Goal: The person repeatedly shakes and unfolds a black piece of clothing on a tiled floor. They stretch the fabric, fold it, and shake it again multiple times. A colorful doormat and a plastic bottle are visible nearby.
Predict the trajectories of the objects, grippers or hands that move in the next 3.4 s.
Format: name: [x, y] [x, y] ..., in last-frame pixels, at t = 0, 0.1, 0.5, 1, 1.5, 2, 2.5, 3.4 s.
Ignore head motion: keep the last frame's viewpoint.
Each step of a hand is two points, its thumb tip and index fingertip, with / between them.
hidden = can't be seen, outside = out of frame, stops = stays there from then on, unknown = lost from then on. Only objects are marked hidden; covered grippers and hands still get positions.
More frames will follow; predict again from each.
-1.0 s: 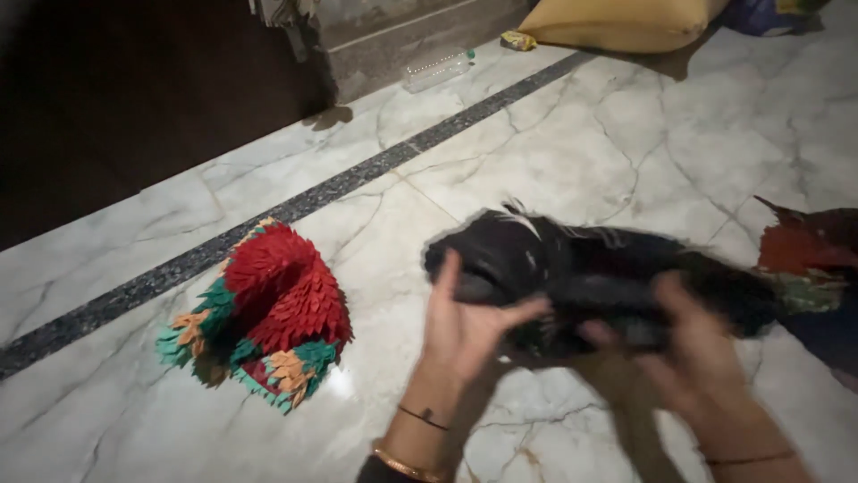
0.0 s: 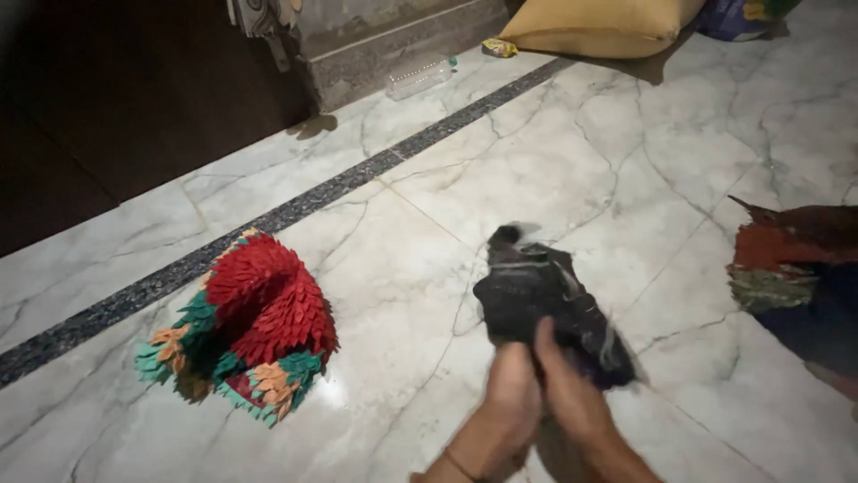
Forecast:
black cloth with gray stripes: [550, 306] [563, 299] [573, 276] [586, 261] [625, 224] [619, 217] [574, 294] [535, 307]
left hand: [515, 313]/[525, 297] [487, 296]/[503, 280] [459, 288]/[454, 250] [413, 267]/[452, 236] [380, 254]/[376, 216] [377, 243]/[384, 202] [586, 334]/[539, 247] [485, 283]/[511, 272]
right hand: [547, 335]/[567, 322] [584, 300]/[596, 288] [596, 329]/[605, 298] [784, 287]/[733, 254] outside/[809, 228] [849, 250]/[778, 203] [600, 294]/[552, 282] [591, 316]/[576, 319]

